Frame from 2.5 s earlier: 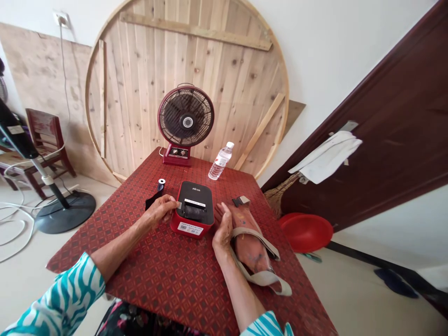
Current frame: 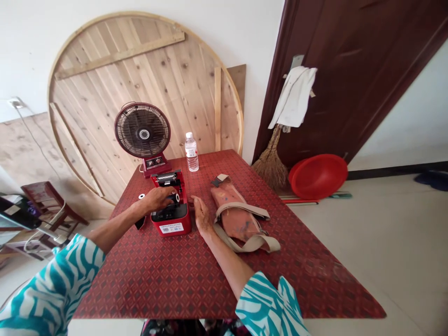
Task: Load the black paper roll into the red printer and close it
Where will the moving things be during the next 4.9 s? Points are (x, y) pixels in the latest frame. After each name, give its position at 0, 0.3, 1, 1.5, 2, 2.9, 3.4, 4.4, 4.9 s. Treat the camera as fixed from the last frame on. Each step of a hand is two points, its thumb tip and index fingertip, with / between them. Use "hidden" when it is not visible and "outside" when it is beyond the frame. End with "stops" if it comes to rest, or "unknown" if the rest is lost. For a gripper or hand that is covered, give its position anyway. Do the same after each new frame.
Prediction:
black paper roll: (142, 199) (142, 199) (142, 199) (142, 199) (140, 206) (154, 197) (171, 201) (174, 207) (174, 207)
black paper roll: (173, 199) (142, 181) (147, 188) (150, 191) stops
left hand: (172, 203)/(176, 197) (144, 184)/(143, 174) unknown

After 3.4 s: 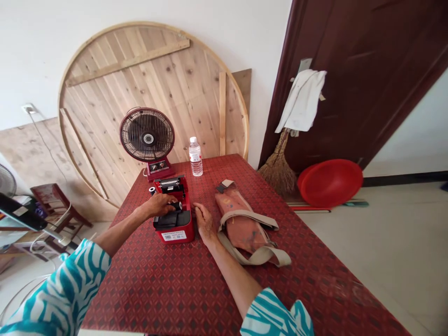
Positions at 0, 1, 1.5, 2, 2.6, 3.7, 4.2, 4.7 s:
left hand: (173, 209)/(179, 205) (173, 234)/(174, 224) (170, 236)/(172, 226) (170, 237)/(174, 227) (167, 236)/(167, 220) (148, 222)/(151, 209) (150, 218)/(153, 207) (146, 214)/(154, 206)
right hand: (197, 208)/(191, 205) (196, 210)/(192, 207) (200, 200)/(198, 195) (189, 182)/(186, 176) (192, 211)/(183, 205) (196, 214)/(190, 203) (208, 212)/(203, 206) (202, 209)/(198, 206)

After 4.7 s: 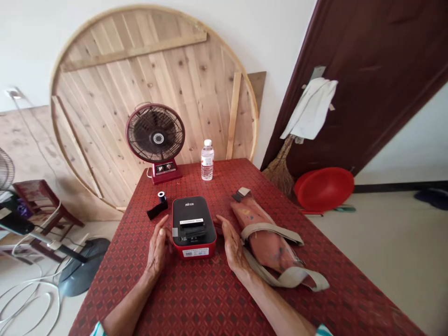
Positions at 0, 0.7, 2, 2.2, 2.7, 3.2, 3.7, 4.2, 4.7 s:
black paper roll: (194, 222) (194, 222) (194, 222) (194, 222) (192, 213) (192, 218) (195, 209) (147, 224) (148, 220)
left hand: (163, 228)/(168, 216) (176, 225)/(177, 213) (178, 227)/(176, 210) (176, 224)/(174, 211) (195, 214)/(200, 216) (192, 221)/(197, 220) (191, 214)/(195, 204) (151, 227)/(143, 217) (150, 217)/(146, 208)
right hand: (225, 223)/(216, 217) (218, 225)/(210, 219) stops

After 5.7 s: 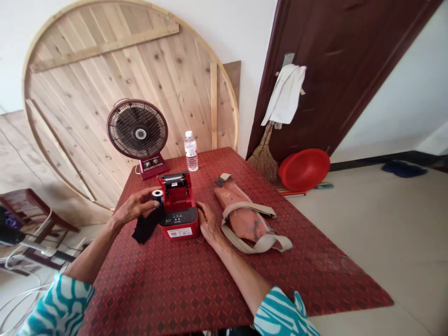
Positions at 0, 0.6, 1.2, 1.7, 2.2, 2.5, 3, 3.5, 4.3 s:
black paper roll: (158, 201) (177, 204) (178, 207) (178, 207) (178, 207) (178, 207) hidden hidden hidden
left hand: (158, 203)/(160, 190) (178, 207)/(183, 205) (172, 216)/(176, 212) (172, 226)/(177, 222) (175, 234)/(179, 226) (172, 232)/(178, 226) (173, 235)/(172, 220) (168, 227)/(166, 212) (160, 216)/(160, 206)
right hand: (199, 210)/(193, 204) (199, 209)/(192, 203) (199, 209)/(192, 204) (199, 210)/(192, 205) (197, 185)/(194, 180) (193, 178)/(186, 176) (196, 208)/(185, 206) (197, 209)/(185, 208) (199, 209)/(195, 205)

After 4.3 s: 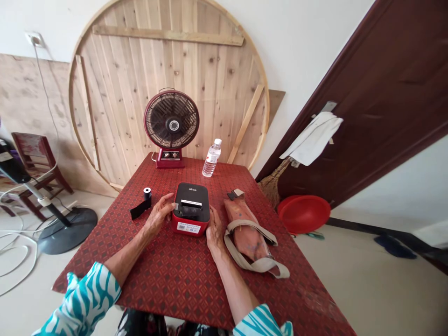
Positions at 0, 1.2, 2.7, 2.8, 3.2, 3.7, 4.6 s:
black paper roll: hidden hidden (191, 206) (190, 203) (192, 194) (169, 183) (167, 186)
left hand: (176, 204)/(174, 195) (175, 207)/(174, 196) (191, 207)/(194, 208) (192, 206)/(196, 203) (189, 197)/(194, 192) (166, 182)/(169, 180) (150, 198)/(147, 192)

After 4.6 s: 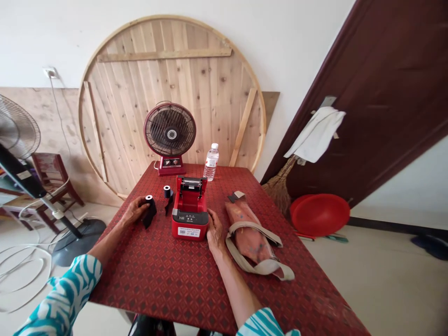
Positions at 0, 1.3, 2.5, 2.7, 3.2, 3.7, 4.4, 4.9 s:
black paper roll: (150, 203) (192, 209) stops
left hand: (152, 205)/(150, 199) (191, 207)/(194, 207) (185, 227)/(192, 224) (185, 227)/(191, 223) (182, 223)/(183, 207) (180, 220)/(181, 209) (175, 210)/(175, 202) (175, 211)/(176, 203)
right hand: (209, 215)/(205, 210) (210, 214)/(204, 208) (213, 181)/(209, 177) (212, 187)/(205, 182) (212, 211)/(202, 204) (212, 213)/(201, 206) (212, 210)/(205, 206) (211, 210)/(205, 206)

